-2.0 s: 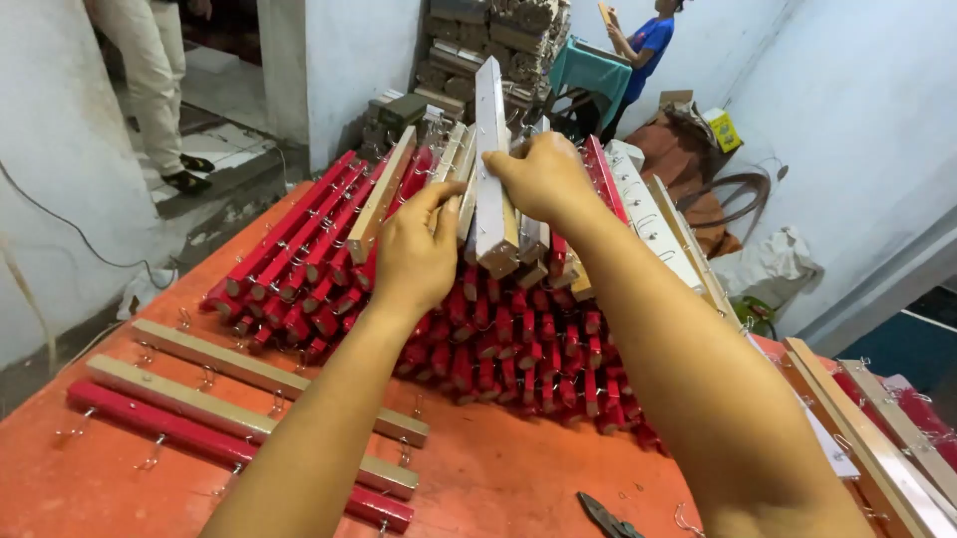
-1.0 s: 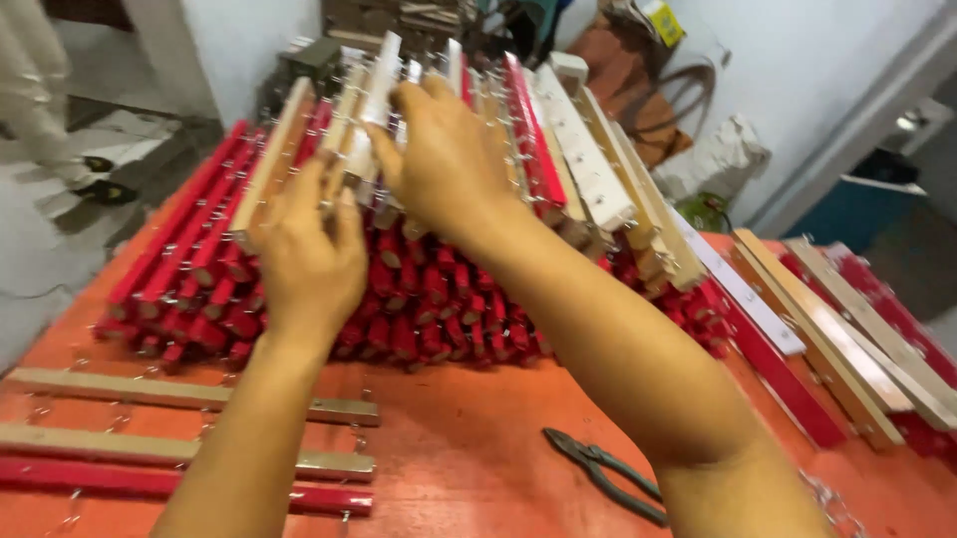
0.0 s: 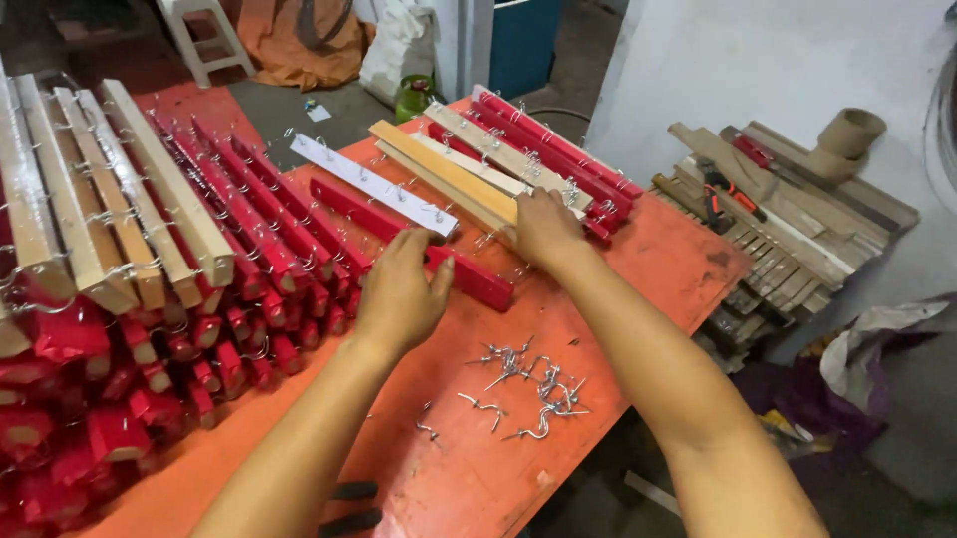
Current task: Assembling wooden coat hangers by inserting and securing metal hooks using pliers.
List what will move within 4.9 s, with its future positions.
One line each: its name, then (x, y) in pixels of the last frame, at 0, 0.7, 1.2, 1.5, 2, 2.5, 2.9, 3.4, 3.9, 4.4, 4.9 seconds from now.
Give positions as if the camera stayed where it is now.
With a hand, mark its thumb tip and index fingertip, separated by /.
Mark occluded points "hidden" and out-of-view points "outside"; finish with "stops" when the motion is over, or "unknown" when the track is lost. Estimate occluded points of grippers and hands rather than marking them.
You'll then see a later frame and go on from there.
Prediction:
honey-coloured wooden hanger bar with hooks: (446, 172) (424, 185) (435, 186) (442, 191) (451, 201) (457, 233) (454, 265) (390, 326) (297, 460) (261, 486) (247, 511)
left hand: (445, 262)/(439, 243) (444, 307)/(456, 299) (443, 298)/(453, 304) (441, 298)/(452, 300) (445, 286)/(449, 274) (482, 233)/(471, 245) (453, 268)/(462, 264) (386, 359)/(406, 349) outside outside/(263, 536) outside
right hand: (506, 233)/(524, 209) (479, 240)/(496, 216) (497, 281)/(501, 224) (499, 244)/(505, 219) (516, 267)/(516, 246) (534, 307)/(521, 282) (519, 407)/(501, 394) (465, 321)/(431, 328) (334, 365)/(319, 364) (310, 425)/(285, 432) (320, 449)/(300, 471)

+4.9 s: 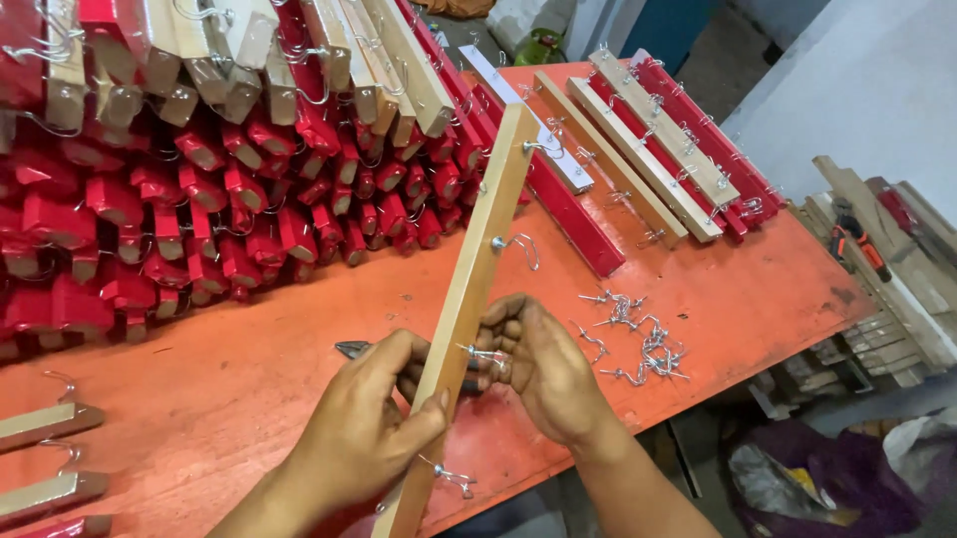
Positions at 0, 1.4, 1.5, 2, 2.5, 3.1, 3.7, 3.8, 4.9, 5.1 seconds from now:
honey-coloured wooden hanger bar with hooks: (456, 332) (372, 291) (373, 291) (367, 289) (358, 289) (349, 283) (349, 287) (341, 279) (220, 261) (212, 261)
left hand: (439, 397)/(440, 382) (373, 351)/(363, 333) (374, 350)/(362, 335) (369, 347)/(349, 335) (362, 351)/(340, 328) (361, 344)/(335, 331) (351, 337)/(330, 327) (349, 334)/(327, 322) (257, 312)/(215, 302) (250, 312)/(211, 302)
right hand: (530, 309)/(492, 321) (414, 353)/(346, 390) (408, 353)/(350, 393) (417, 334)/(341, 385) (409, 336)/(344, 351) (409, 332)/(369, 373) (390, 368)/(394, 330) (399, 340)/(380, 342) (398, 386)/(399, 471) (405, 353)/(366, 374)

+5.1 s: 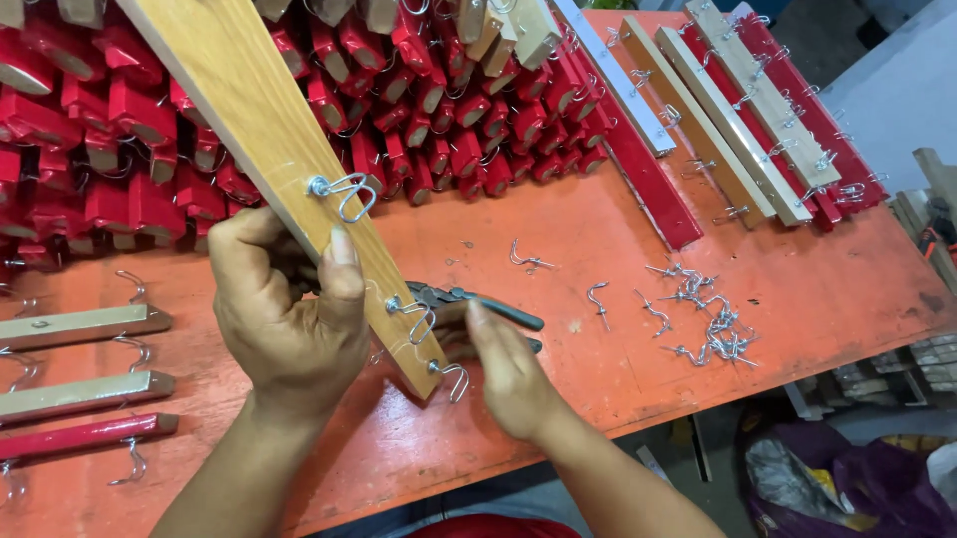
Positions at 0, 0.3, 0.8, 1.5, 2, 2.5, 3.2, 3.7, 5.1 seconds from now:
honey-coloured wooden hanger bar with hooks: (302, 179) (299, 188) (400, 208) (515, 353) (417, 433) (347, 498) outside outside outside
pliers with dark teal handles: (467, 308) (467, 308) (467, 308) (467, 308) (467, 308) (467, 308) (467, 308) (454, 300) (408, 447)
left hand: (338, 240)/(296, 225) (336, 245)/(293, 233) (404, 269)/(407, 232) (447, 423)/(478, 430) (332, 349)/(370, 226) (358, 489)/(365, 347) (359, 482)/(331, 425) (350, 492)/(314, 434) (347, 494)/(301, 438)
right hand: (477, 306)/(430, 322) (458, 310)/(414, 308) (508, 292)/(441, 315) (540, 336)/(488, 317) (418, 474)/(389, 442) outside/(341, 490) (370, 506)/(353, 470) (455, 323)/(479, 305) (448, 474)/(433, 443)

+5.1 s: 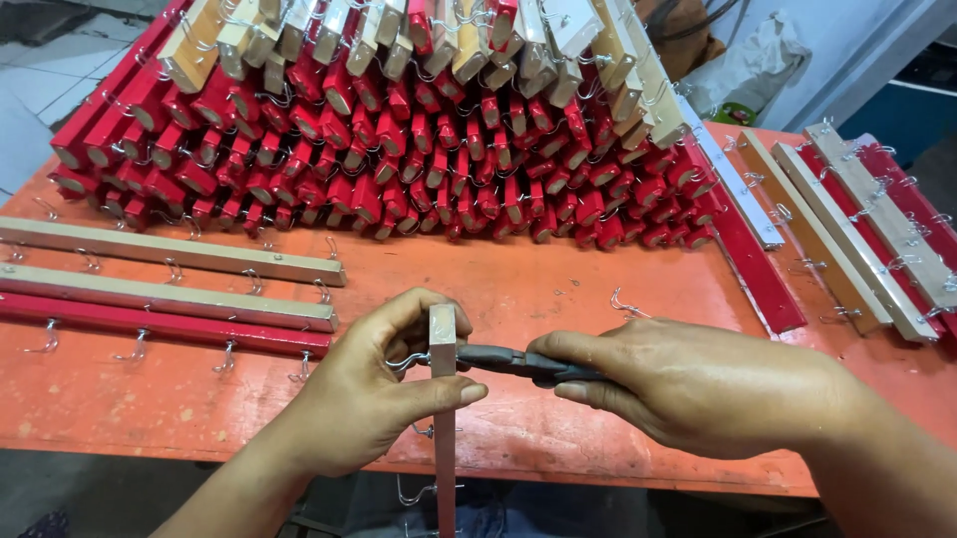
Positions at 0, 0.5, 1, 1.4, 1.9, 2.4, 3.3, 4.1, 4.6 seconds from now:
honey-coloured wooden hanger bar with hooks: (444, 424) (430, 420) (475, 394) (529, 394) (540, 398) (526, 403) (465, 388) (449, 415) (467, 339)
pliers with dark teal handles: (535, 366) (497, 397) (510, 402) (566, 400) (576, 408) (554, 411) (568, 417) (524, 439) (544, 419)
left hand: (484, 390)/(462, 342) (466, 388)/(440, 340) (525, 291)/(498, 270) (518, 382)/(491, 316) (514, 415)/(510, 353) (546, 444)/(547, 359) (501, 414)/(487, 374) (480, 437)/(468, 394) (514, 366)/(496, 317)
right hand: (561, 394)/(543, 386) (514, 388)/(529, 440) (483, 461)/(473, 414) (534, 423)/(530, 413) (540, 436)/(530, 418) (521, 445)/(511, 414) (592, 445)/(553, 411) (542, 429)/(568, 483) (553, 438)/(522, 448)

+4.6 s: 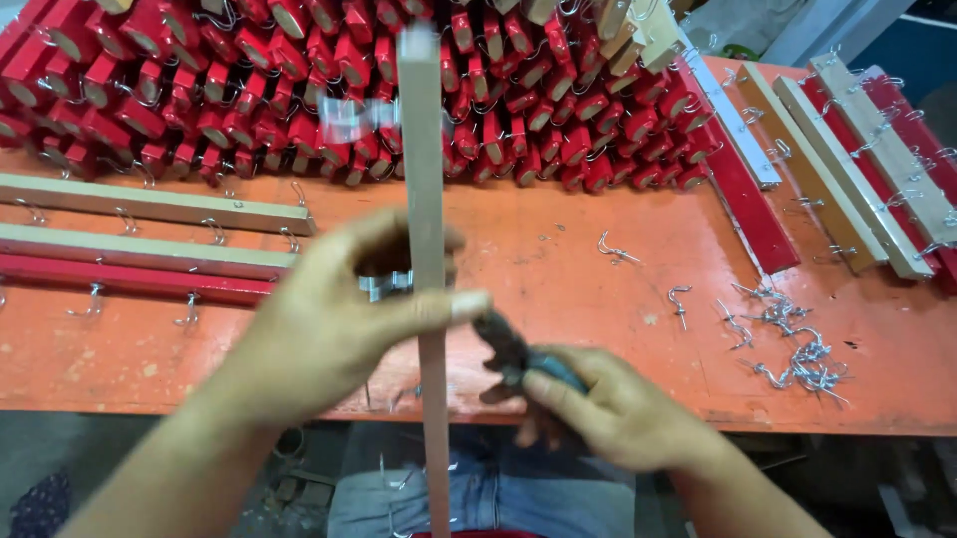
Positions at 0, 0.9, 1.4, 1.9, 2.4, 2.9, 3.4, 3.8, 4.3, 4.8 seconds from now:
honey-coloured wooden hanger bar with hooks: (429, 276) (524, 190) (479, 168) (470, 168) (471, 170) (452, 167) (479, 130) (560, 175) (624, 108) (509, 167)
pliers with dark teal handles: (520, 363) (557, 211) (538, 201) (575, 248) (562, 247) (526, 273) (561, 233) (650, 148) (688, 130) (562, 131)
left hand: (479, 302)/(463, 253) (513, 236)/(497, 151) (514, 232)/(506, 178) (502, 254)/(492, 194) (504, 252)/(484, 214) (497, 235)/(477, 184) (499, 149)/(497, 104) (553, 135)/(534, 136) (610, 252)/(611, 263) outside
right hand: (528, 381)/(499, 394) (502, 264)/(517, 233) (527, 241)/(510, 217) (596, 274)/(579, 275) (586, 271)/(565, 265) (550, 248)/(543, 329) (530, 272)/(537, 208) (566, 246)/(580, 154) (696, 72)/(678, 89) (513, 149)/(517, 159)

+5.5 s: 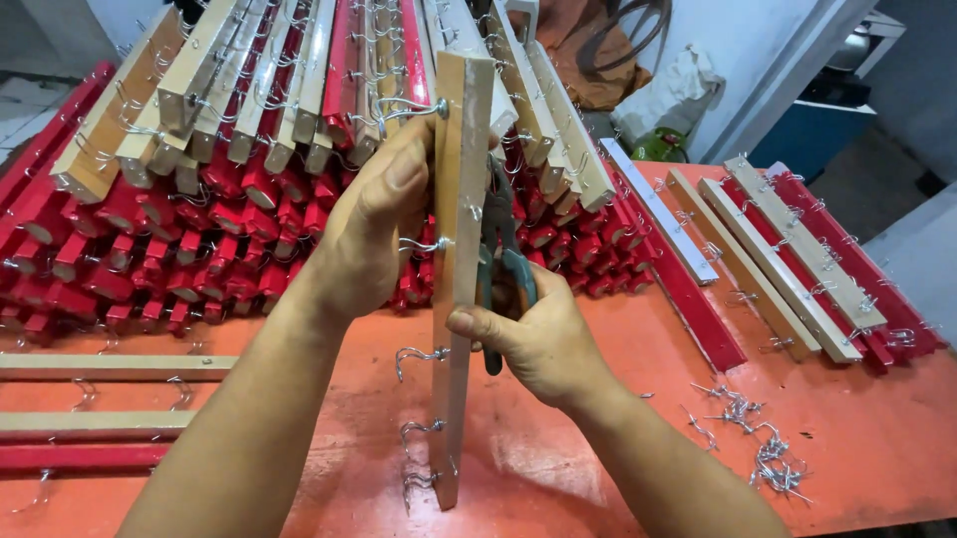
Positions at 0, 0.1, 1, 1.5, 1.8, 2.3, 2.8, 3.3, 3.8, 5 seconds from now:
honey-coloured wooden hanger bar with hooks: (456, 284) (452, 285) (443, 278) (433, 278) (432, 277) (480, 289) (492, 298) (469, 335) (454, 379) (464, 398)
pliers with dark teal handles: (499, 262) (498, 261) (547, 293) (538, 284) (509, 336) (518, 323) (526, 321) (505, 367) (511, 386) (551, 317)
left hand: (422, 159)/(487, 148) (439, 182)/(471, 177) (472, 245)/(464, 198) (454, 243)/(442, 201) (449, 233)/(437, 199) (502, 183)/(500, 198) outside (422, 74)/(475, 156) (430, 180)/(459, 241) (472, 224)/(485, 256)
right hand: (447, 312)/(461, 294) (447, 318)/(472, 302) (562, 313)/(544, 322) (550, 292)/(577, 326) (525, 297)/(523, 376) (477, 381)/(477, 334) (475, 362)/(488, 336) (467, 413)/(457, 390) (502, 397)/(508, 425) (547, 288)/(554, 345)

